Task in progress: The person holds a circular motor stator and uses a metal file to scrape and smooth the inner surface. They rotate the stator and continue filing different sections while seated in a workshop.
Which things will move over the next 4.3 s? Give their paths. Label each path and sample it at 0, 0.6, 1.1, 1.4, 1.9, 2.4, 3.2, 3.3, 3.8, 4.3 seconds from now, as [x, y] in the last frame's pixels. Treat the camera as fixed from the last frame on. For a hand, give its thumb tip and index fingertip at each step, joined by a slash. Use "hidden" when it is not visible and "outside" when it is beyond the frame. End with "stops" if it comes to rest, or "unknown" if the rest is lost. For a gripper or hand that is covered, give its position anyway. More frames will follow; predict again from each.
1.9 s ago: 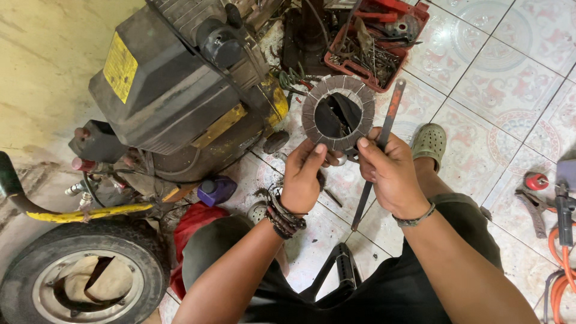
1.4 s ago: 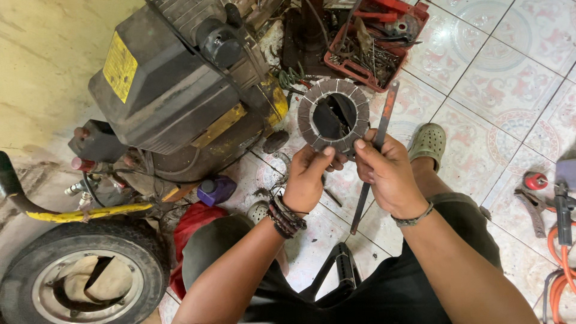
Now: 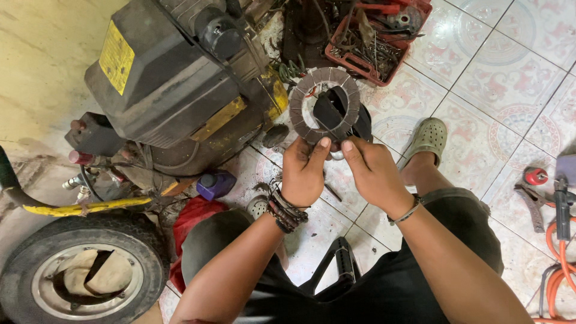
ring-shaped segmented stator plate: [324, 105] [315, 101] [323, 105] [324, 104] [319, 102] [321, 103] [315, 101] [323, 105] [308, 99] [314, 100]
left hand: [326, 138]/[332, 141] [317, 135]/[325, 136] [323, 139]/[329, 145] [326, 136]/[332, 143] [322, 136]/[329, 142] [323, 136]/[329, 143] [320, 135]/[327, 143] [321, 138]/[328, 146] [309, 133]/[321, 138] [316, 135]/[324, 141]

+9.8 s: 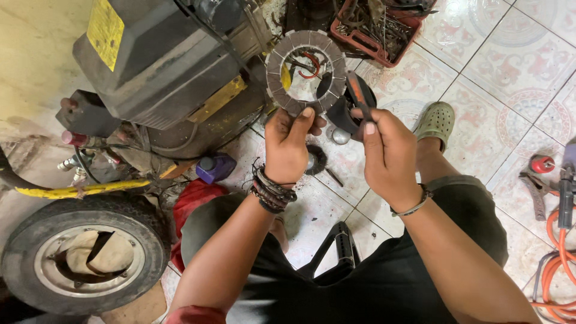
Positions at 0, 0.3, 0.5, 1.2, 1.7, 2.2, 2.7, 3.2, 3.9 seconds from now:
thin metal file blade with orange marking: [363, 103] [338, 107] [329, 109] [320, 107] stops
right hand: [374, 119]/[353, 111] [366, 134]/[350, 105] [361, 138]/[341, 113] [357, 139]/[332, 116] [356, 138]/[332, 115] [355, 138]/[330, 117] [356, 141]/[330, 119] [358, 143]/[331, 121] [352, 137]/[325, 117]

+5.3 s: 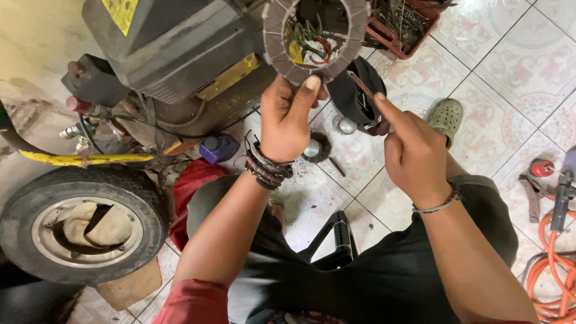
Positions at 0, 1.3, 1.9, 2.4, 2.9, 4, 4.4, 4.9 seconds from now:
ring-shaped segmented stator plate: [315, 34] [330, 47] [322, 47] [318, 44] [309, 41] [327, 43] stops
thin metal file blade with orange marking: [365, 89] [354, 87] [346, 94] [342, 97] [337, 94] [357, 88] [347, 90] [345, 95]
left hand: [311, 79]/[320, 85] [326, 89]/[332, 95] [321, 85]/[328, 90] [317, 88]/[325, 100] [308, 83]/[319, 92] [324, 86]/[334, 91] [327, 84]/[332, 91] [323, 87]/[331, 98]
right hand: [400, 125]/[378, 102] [391, 122]/[365, 97] [383, 126]/[354, 101] [378, 131]/[353, 108] [375, 129]/[350, 106] [392, 123]/[367, 95] [384, 126]/[357, 98] [378, 128]/[354, 104]

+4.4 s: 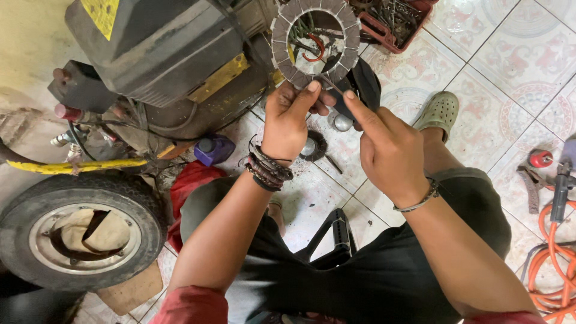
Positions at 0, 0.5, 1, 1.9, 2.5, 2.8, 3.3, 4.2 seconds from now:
ring-shaped segmented stator plate: [315, 41] [314, 44] [299, 39] [315, 33] [315, 35] [329, 47] [285, 25] [313, 34]
thin metal file blade with orange marking: [337, 88] [334, 94] [330, 94] [349, 91] [345, 93] [340, 91] [354, 98] [345, 94]
left hand: [316, 83]/[322, 90] [313, 86]/[321, 96] [299, 81]/[310, 94] [316, 81]/[325, 89] [313, 80]/[322, 88] [327, 92]/[333, 103] [288, 72]/[298, 84] [313, 77]/[320, 89]
right hand: [376, 123]/[347, 97] [369, 126]/[343, 102] [368, 128]/[343, 106] [388, 124]/[364, 101] [382, 125]/[356, 104] [376, 126]/[351, 104] [377, 131]/[351, 111] [385, 126]/[358, 103]

